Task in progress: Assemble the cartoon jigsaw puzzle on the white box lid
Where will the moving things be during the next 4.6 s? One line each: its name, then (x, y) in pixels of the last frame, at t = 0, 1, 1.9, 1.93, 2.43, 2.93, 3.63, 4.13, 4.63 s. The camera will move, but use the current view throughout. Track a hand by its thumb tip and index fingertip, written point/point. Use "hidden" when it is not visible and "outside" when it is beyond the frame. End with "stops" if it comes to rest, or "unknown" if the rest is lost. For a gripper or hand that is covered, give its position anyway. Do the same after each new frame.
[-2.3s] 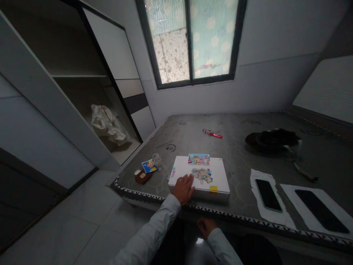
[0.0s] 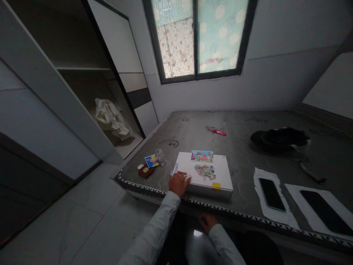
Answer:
cartoon jigsaw piece: hidden hidden (195, 167) (195, 167) (182, 164) stops
cartoon jigsaw piece: hidden hidden hidden hidden hidden hidden hidden (195, 168) (180, 168)
left hand: (188, 178)/(186, 175) (183, 162)/(182, 159) (195, 168)/(195, 167) (194, 167)/(194, 167) (184, 175)/(183, 176) (187, 173)/(185, 168) (196, 168)/(195, 168) (195, 169)/(196, 167) (182, 180)/(184, 175)
right hand: (201, 222)/(198, 221) (202, 220)/(198, 221) (202, 221)/(198, 221) (202, 221)/(198, 221) (201, 221)/(198, 221) (202, 222)/(198, 222) (202, 221)/(199, 221) (202, 221)/(198, 221) (198, 197)/(195, 196)

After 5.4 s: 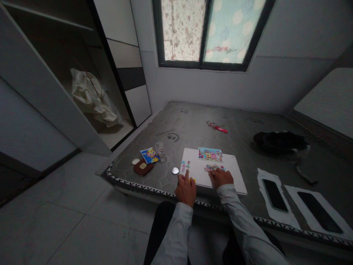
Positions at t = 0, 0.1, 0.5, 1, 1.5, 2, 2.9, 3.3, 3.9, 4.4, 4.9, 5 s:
cartoon jigsaw piece: hidden (210, 170) (188, 175) (187, 175) (187, 173) stops
left hand: (190, 179)/(188, 171) (190, 179)/(187, 171) (181, 178)/(181, 171) (179, 178)/(178, 173) (178, 178)/(177, 173) (175, 177)/(176, 174) (175, 178)/(177, 174) (177, 178)/(179, 175) stops
right hand: (211, 173)/(210, 173) (210, 171)/(210, 170) (191, 174)/(192, 176) (188, 175)/(189, 175) (190, 177)/(189, 173) (205, 172)/(205, 169) (186, 176)/(185, 176) (190, 180)/(189, 179) (200, 173)/(203, 171) (196, 164)/(198, 165) (193, 169)/(192, 166) (192, 168)/(191, 165)

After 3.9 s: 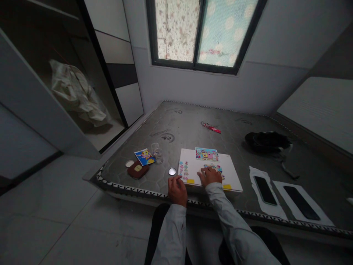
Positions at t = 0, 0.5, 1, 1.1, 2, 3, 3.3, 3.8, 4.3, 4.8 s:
cartoon jigsaw piece: hidden hidden hidden hidden (206, 167) (191, 169) stops
right hand: (199, 173)/(201, 171) (195, 164)/(196, 165) (192, 169)/(191, 166) (191, 169)/(190, 165) (207, 168)/(208, 167) (193, 169)/(195, 171) (193, 171)/(193, 171) (200, 171)/(200, 168) (204, 169)/(205, 168) (196, 171)/(196, 170)

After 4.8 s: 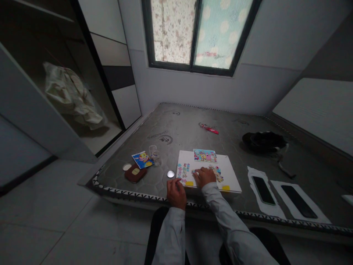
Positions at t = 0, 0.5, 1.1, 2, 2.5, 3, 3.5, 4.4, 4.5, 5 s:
cartoon jigsaw piece: hidden hidden hidden hidden hidden hidden (206, 171) (192, 166) stops
left hand: (177, 182)/(181, 180) (178, 182)/(181, 179) (178, 182)/(181, 179) (178, 182)/(181, 179) (177, 182)/(181, 180) (177, 182)/(181, 179) (177, 182)/(181, 179) (177, 182)/(180, 179) (177, 182)/(180, 180) (194, 185)/(197, 182)
right hand: (195, 173)/(195, 172) (191, 176)/(191, 176) (200, 173)/(200, 173) (193, 181)/(192, 180) (203, 175)/(202, 172) (209, 175)/(212, 174) (206, 171)/(207, 172) (194, 170)/(192, 167) (197, 169)/(196, 165) (211, 173)/(213, 170)

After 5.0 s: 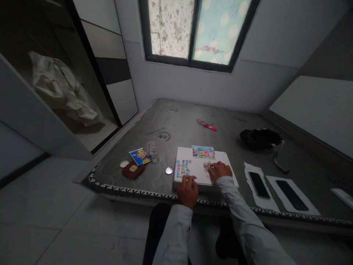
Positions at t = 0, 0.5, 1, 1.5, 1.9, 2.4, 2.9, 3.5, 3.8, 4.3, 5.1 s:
left hand: (193, 181)/(196, 178) (207, 185)/(210, 178) (202, 191)/(203, 187) (203, 185)/(206, 182) (199, 178)/(199, 174) (194, 176)/(192, 169) (193, 174)/(190, 167) (191, 173)/(188, 165) (191, 175)/(190, 167) (190, 176)/(193, 170) (186, 176)/(188, 171)
right hand: (209, 169)/(211, 167) (210, 169)/(210, 169) (193, 166)/(195, 167) (205, 168)/(206, 170) (205, 181)/(203, 179) (201, 183)/(196, 175) (199, 179)/(196, 174) (199, 177)/(192, 171) (208, 174)/(206, 170) (207, 177)/(207, 177) (197, 175)/(195, 174)

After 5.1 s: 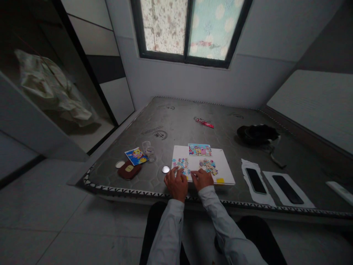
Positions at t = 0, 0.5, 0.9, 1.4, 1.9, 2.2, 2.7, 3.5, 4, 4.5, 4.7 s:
cartoon jigsaw piece: hidden hidden hidden hidden hidden hidden (202, 164) (191, 165) stops
left hand: (181, 175)/(183, 169) (187, 177)/(189, 171) (184, 176)/(188, 171) (183, 176)/(187, 172) (182, 175)/(186, 171) (183, 175)/(186, 171) (183, 176)/(187, 172) (183, 176)/(187, 172) (185, 177)/(189, 173) stops
right hand: (193, 174)/(191, 173) (201, 172)/(201, 168) (201, 169)/(202, 170) (194, 163)/(196, 164) (192, 166)/(191, 161) (197, 167)/(196, 164) (201, 165)/(203, 163) (193, 169)/(192, 166) (205, 167)/(206, 163) (203, 164)/(204, 164) (204, 163)/(204, 162)

